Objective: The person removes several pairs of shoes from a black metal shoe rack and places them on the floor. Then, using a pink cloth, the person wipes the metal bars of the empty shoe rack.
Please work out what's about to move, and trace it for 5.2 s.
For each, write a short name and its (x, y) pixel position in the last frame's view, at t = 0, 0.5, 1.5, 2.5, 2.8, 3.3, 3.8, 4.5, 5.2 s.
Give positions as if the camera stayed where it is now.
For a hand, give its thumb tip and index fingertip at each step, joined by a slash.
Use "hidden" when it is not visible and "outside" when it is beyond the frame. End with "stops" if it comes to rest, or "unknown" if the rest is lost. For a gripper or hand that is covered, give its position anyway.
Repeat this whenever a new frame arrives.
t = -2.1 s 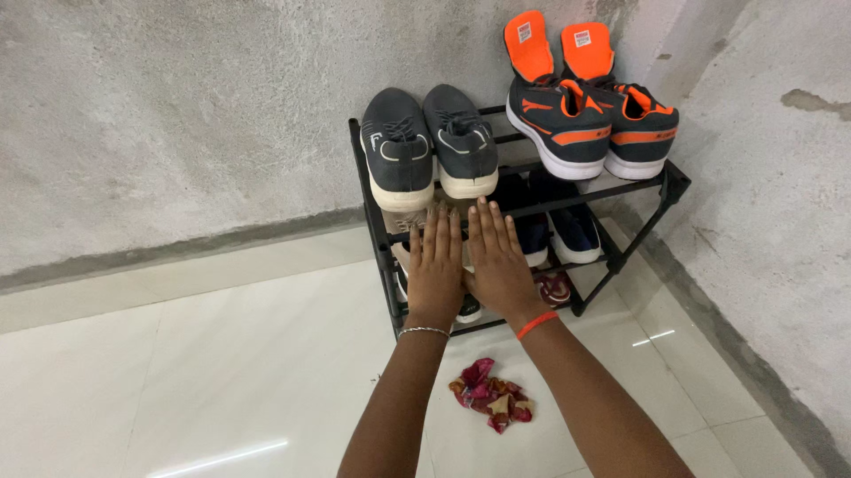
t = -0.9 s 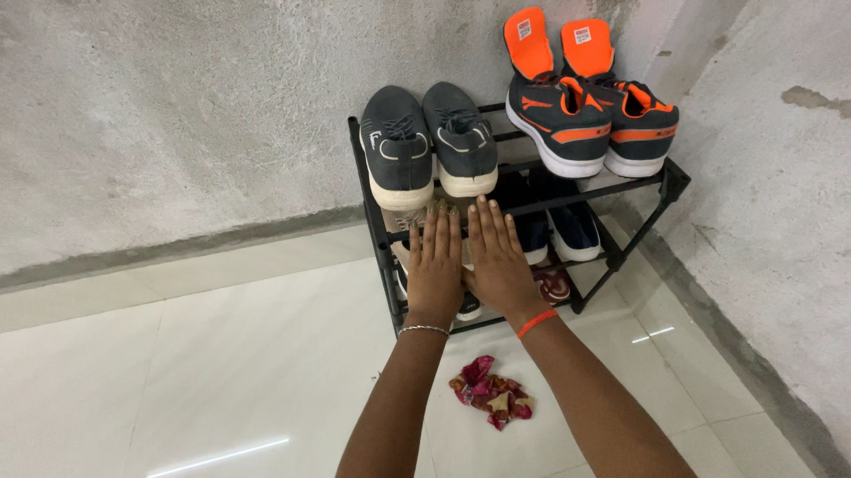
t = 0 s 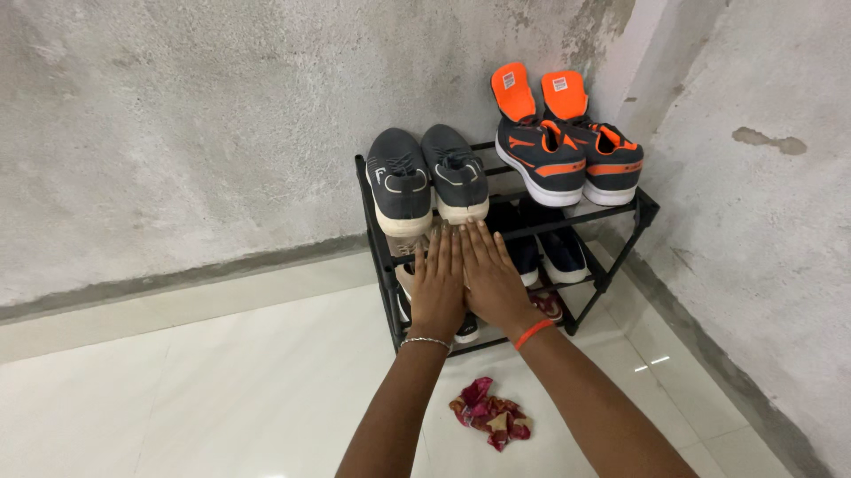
dark grey lace-up sneaker: (399, 179) (399, 179) (399, 179) (398, 191) (399, 185) (408, 171) (458, 168) (645, 242) (638, 370)
dark grey lace-up sneaker: (455, 171) (455, 171) (455, 171) (453, 185) (456, 180) (473, 165) (540, 171) (782, 280) (717, 398)
left hand: (458, 277)/(456, 231) (449, 255)/(442, 209) (437, 247)/(412, 195) (422, 241)/(396, 218) (422, 239)/(397, 216) (429, 242)/(399, 208) (479, 263)/(448, 225) (636, 358)/(621, 341) (633, 446)/(624, 423)
right hand: (463, 276)/(464, 228) (459, 262)/(460, 207) (463, 234)/(476, 187) (465, 220)/(472, 207) (470, 219)/(479, 207) (488, 220)/(495, 212) (538, 244)/(546, 236) (706, 367)/(719, 365) (684, 458)/(690, 453)

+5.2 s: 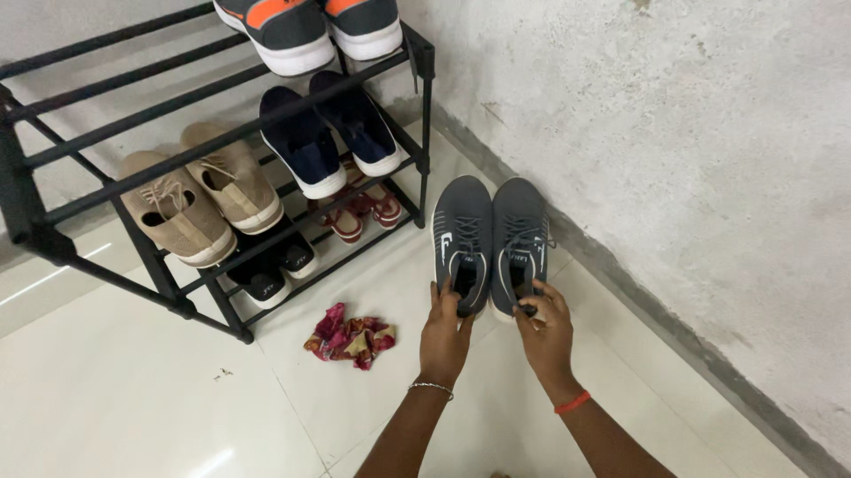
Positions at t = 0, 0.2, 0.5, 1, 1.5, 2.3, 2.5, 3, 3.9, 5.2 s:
dark grey lace-up sneaker: (463, 243) (460, 262) (458, 272) (454, 267) (453, 270) (435, 300) stops
dark grey lace-up sneaker: (520, 244) (510, 263) (503, 273) (498, 272) (495, 273) (491, 299) stops
grey and orange sports shoe: (279, 27) (279, 27) (279, 27) (279, 27) (279, 27) (279, 27) (279, 27) (279, 27) (281, 21) outside
grey and orange sports shoe: (362, 21) (362, 21) (362, 21) (362, 21) (362, 21) (362, 21) (362, 21) (362, 21) (350, 2) outside
left hand: (472, 315)/(458, 298) (469, 324)/(458, 308) (468, 327)/(458, 312) (464, 318)/(450, 303) (457, 329)/(450, 313) (393, 252)/(379, 220) (364, 218)/(351, 179) (355, 147)/(320, 85) (349, 78)/(298, 36) (344, 79)/(300, 38)
right hand: (514, 308)/(518, 301) (509, 321)/(512, 314) (507, 325)/(511, 317) (502, 322)/(507, 315) (497, 322)/(502, 309) (391, 242)/(383, 218) (366, 211)/(355, 177) (355, 141)/(340, 92) (385, 79)/(395, 0) (391, 69)/(415, 17)

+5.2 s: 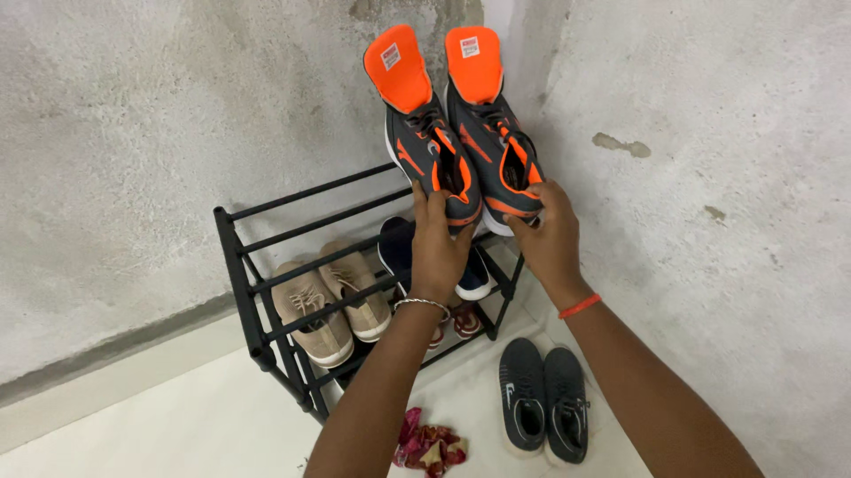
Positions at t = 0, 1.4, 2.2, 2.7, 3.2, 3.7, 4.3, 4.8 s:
grey and orange sports shoe: (428, 143) (547, 326) (534, 357) (530, 357) stops
grey and orange sports shoe: (495, 142) (604, 343) (580, 371) (574, 371) (574, 374) (572, 376) (580, 378) (580, 378)
left hand: (474, 222)/(451, 195) (563, 404)/(553, 367) (552, 419)/(539, 386) (548, 416)/(538, 384) (547, 414)/(529, 369) (547, 422)/(528, 375) (518, 416)/(500, 373) (417, 353)/(398, 318)
right hand: (506, 218)/(532, 188) (600, 409)/(622, 388) (582, 426)/(596, 406) (575, 427)/(591, 409) (575, 429)/(587, 403) (570, 426)/(580, 395) (518, 394)/(524, 365) (431, 378)/(437, 345)

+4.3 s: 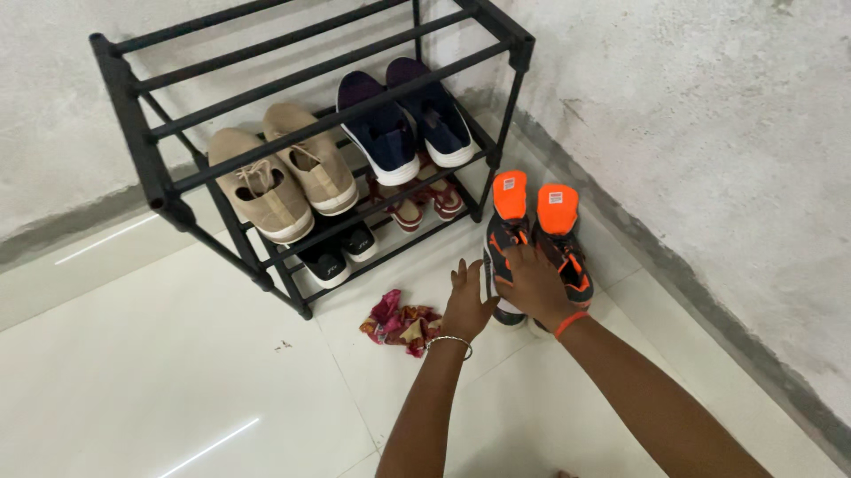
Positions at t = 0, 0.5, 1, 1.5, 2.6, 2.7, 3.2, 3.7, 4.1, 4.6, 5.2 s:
beige knit sneaker: (259, 186) (259, 186) (259, 186) (259, 186) (247, 172) (246, 174) (247, 176) (245, 172) (259, 177) (299, 167) (440, 172)
beige knit sneaker: (311, 159) (311, 159) (311, 159) (311, 159) (299, 152) (298, 154) (301, 154) (304, 152) (319, 153) (365, 143) (506, 157)
left hand: (497, 303)/(480, 263) (388, 247)/(363, 209) (337, 239)/(289, 200) (332, 233)/(271, 192) (298, 212)/(255, 185) (299, 212)/(253, 185) (294, 218)/(262, 202) (295, 223)/(266, 209) (312, 230)/(279, 216) (358, 232)/(324, 218) (477, 255)/(456, 235)
right hand: (497, 282)/(505, 253) (405, 271)/(410, 237) (360, 233)/(369, 201) (335, 224)/(348, 175) (321, 204)/(318, 155) (323, 206)/(318, 157) (329, 202)/(328, 168) (334, 205)/(335, 179) (348, 211)/(349, 183) (396, 213)/(398, 185) (520, 240)/(534, 217)

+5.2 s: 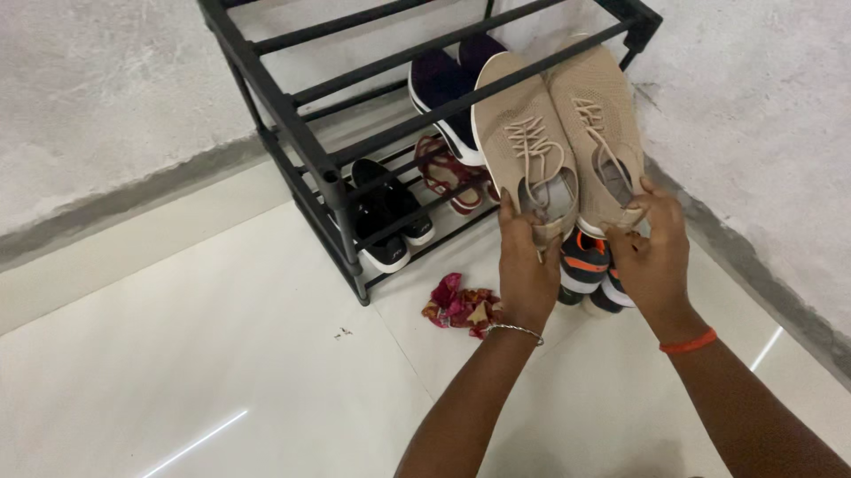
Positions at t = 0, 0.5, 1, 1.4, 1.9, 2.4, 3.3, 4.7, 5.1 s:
beige knit sneaker: (525, 149) (655, 175) (771, 229) (773, 309) (720, 337) (681, 340) (672, 330) (679, 310) (679, 310)
beige knit sneaker: (597, 133) (731, 184) (835, 261) (820, 347) (760, 374) (713, 380) (695, 370) (714, 350) (714, 350)
left hand: (558, 238)/(537, 217) (661, 269)/(645, 247) (738, 325)/(733, 295) (737, 383)/(738, 351) (686, 398)/(690, 368) (652, 394)/(653, 369) (641, 382)/(649, 351) (512, 236)/(513, 194) (516, 210)/(480, 157)
right hand: (606, 223)/(626, 198) (709, 278)/(749, 257) (788, 344)/(838, 332) (774, 408)/(820, 402) (716, 429)/(729, 422) (682, 430)/(690, 423) (669, 415)/(683, 402) (514, 233)/(513, 196) (524, 201)/(530, 163)

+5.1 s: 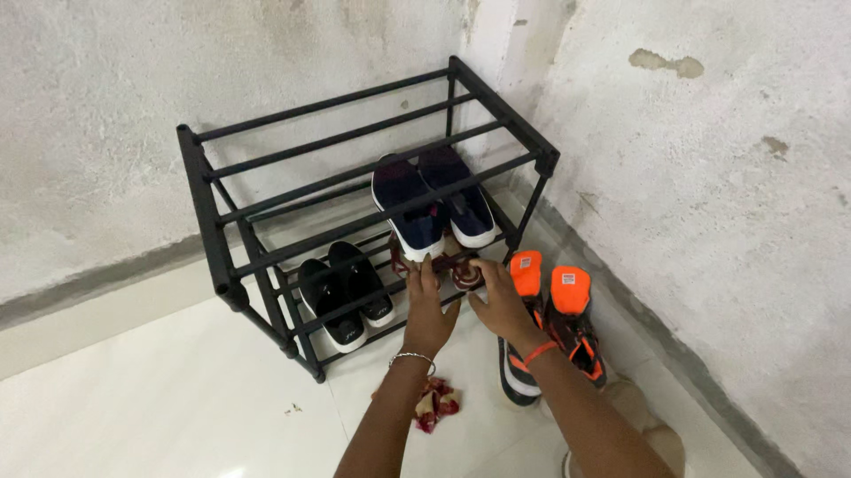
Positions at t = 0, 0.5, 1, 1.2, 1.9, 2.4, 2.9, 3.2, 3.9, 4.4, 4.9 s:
navy slip-on shoe: (407, 207) (407, 207) (416, 215) (417, 214) (419, 213) (415, 214) (435, 247) (464, 253) (560, 325) (637, 361) outside
navy slip-on shoe: (457, 195) (457, 195) (463, 202) (465, 199) (466, 197) (468, 203) (493, 248) (522, 261) (613, 349) (697, 418) outside
left hand: (459, 304)/(426, 255) (453, 266)/(416, 221) (446, 261)/(420, 229) (442, 262)/(420, 228) (434, 261)/(414, 246) (432, 278)/(415, 267) (439, 325)/(425, 298) (460, 332)/(450, 306) (564, 395)/(557, 378) (638, 431)/(641, 408) outside
right hand: (470, 295)/(475, 261) (474, 259)/(480, 214) (470, 256)/(472, 213) (476, 246)/(468, 211) (486, 230)/(489, 219) (482, 254)/(488, 245) (505, 300)/(512, 286) (535, 316)/(541, 301) (620, 405)/(631, 387) (705, 476)/(727, 465) outside

